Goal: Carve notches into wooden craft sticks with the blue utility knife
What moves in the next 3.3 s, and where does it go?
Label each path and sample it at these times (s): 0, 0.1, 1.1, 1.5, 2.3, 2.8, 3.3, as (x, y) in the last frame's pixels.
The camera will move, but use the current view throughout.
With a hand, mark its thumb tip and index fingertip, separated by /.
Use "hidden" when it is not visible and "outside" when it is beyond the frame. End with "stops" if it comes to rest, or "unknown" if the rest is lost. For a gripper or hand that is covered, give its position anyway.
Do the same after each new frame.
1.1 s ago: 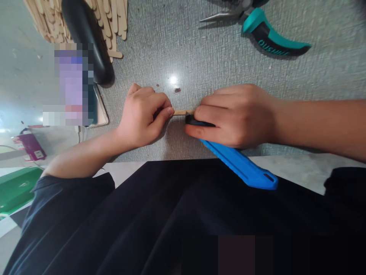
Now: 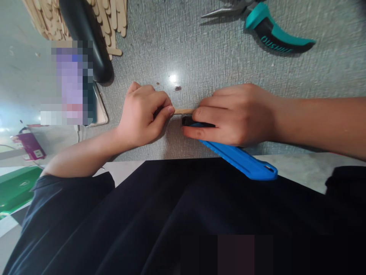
right hand: (193, 124)/(183, 130) (193, 123)/(182, 130) (192, 123)/(182, 128) (186, 130)/(175, 128) (189, 134)/(176, 126) (188, 135)/(174, 126) (190, 133)/(177, 128)

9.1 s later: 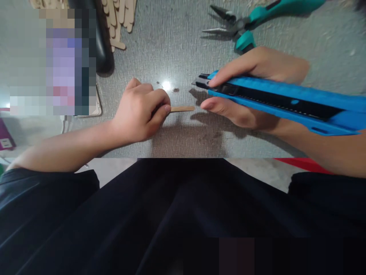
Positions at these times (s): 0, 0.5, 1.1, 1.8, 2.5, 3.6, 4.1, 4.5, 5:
wooden craft stick: (177, 109) (173, 86) (158, 62) (163, 79) (168, 85) (170, 91) (170, 105) stops
blue utility knife: (280, 101) (252, 65) (216, 84) (194, 111) (198, 119) (200, 111) (204, 113) (202, 108) (205, 108)
left hand: (168, 108)/(162, 111) (158, 91)/(166, 94) (156, 82)/(152, 92) (180, 99)/(162, 96) (175, 99)/(164, 106) (172, 100)/(167, 103) (178, 138)/(168, 124) (178, 147)/(175, 121) (176, 143)/(176, 120)
right hand: (194, 119)/(196, 100) (208, 84)/(237, 22) (213, 82)/(217, 74) (162, 95)/(181, 106) (166, 102)/(173, 108) (174, 100)/(175, 111) (183, 104)/(199, 115) (184, 104)/(194, 115) (185, 103)/(191, 112)

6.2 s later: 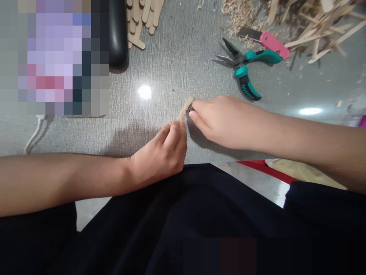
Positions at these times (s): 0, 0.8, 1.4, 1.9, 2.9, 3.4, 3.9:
left hand: (176, 145)/(186, 127) (179, 139)/(184, 125) (180, 142)/(189, 125) (180, 141)/(188, 124) (179, 135)/(181, 127) (176, 137)/(182, 126) (178, 139)/(185, 126)
right hand: (189, 112)/(189, 116) (179, 125)/(183, 123) (191, 112)/(189, 115) (196, 117)/(192, 114) (193, 116)/(196, 122) (192, 115)/(195, 123) (190, 117)/(196, 121)

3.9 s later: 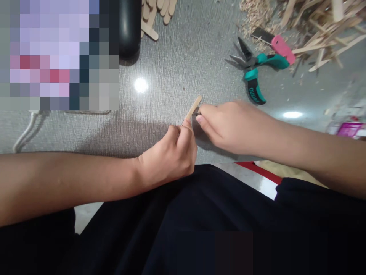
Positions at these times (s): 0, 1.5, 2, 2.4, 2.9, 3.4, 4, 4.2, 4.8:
wooden craft stick: (191, 112) (191, 111) (192, 110) (191, 110) (192, 110) (189, 108) (200, 93) (199, 95) (207, 99)
blue utility knife: (214, 124) (212, 126) (210, 127) (209, 127) (207, 127) (208, 125) (211, 121) (215, 124) (225, 144)
left hand: (185, 140)/(191, 127) (186, 138)/(189, 125) (186, 138)/(187, 131) (184, 138)/(191, 125) (188, 144)/(188, 127) (192, 151)/(182, 135) (201, 108)/(181, 119) (203, 107)/(183, 117) (212, 109)/(190, 118)
right hand: (196, 117)/(199, 121) (197, 122)/(202, 123) (203, 126)/(189, 110) (195, 120)/(196, 118) (197, 122)/(195, 122) (197, 124)/(186, 114) (199, 106)/(194, 117) (205, 108)/(200, 122) (201, 109)/(212, 134)

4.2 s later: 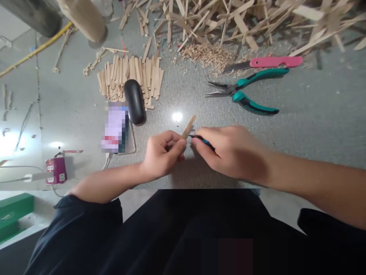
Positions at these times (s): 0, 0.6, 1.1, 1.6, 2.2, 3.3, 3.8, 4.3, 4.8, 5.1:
wooden craft stick: (187, 131) (192, 132) (191, 133) (190, 135) (190, 137) (192, 136) (192, 136) (193, 132) stops
blue utility knife: (213, 148) (220, 166) (220, 166) (221, 169) (219, 168) (227, 163) (227, 158) stops
left hand: (190, 138)/(182, 147) (192, 140)/(187, 147) (195, 141)/(188, 141) (191, 144)/(188, 144) (192, 146)/(186, 148) (201, 146)/(187, 146) (202, 149)/(187, 146) (204, 143)/(188, 144) stops
right hand: (195, 139)/(201, 148) (191, 140)/(203, 158) (190, 139)/(194, 152) (189, 141)/(198, 154) (191, 144)/(202, 155) (189, 144)/(204, 157) (188, 145)/(199, 155) (193, 141)/(204, 154) (195, 143)/(210, 158) (191, 145)/(208, 157)

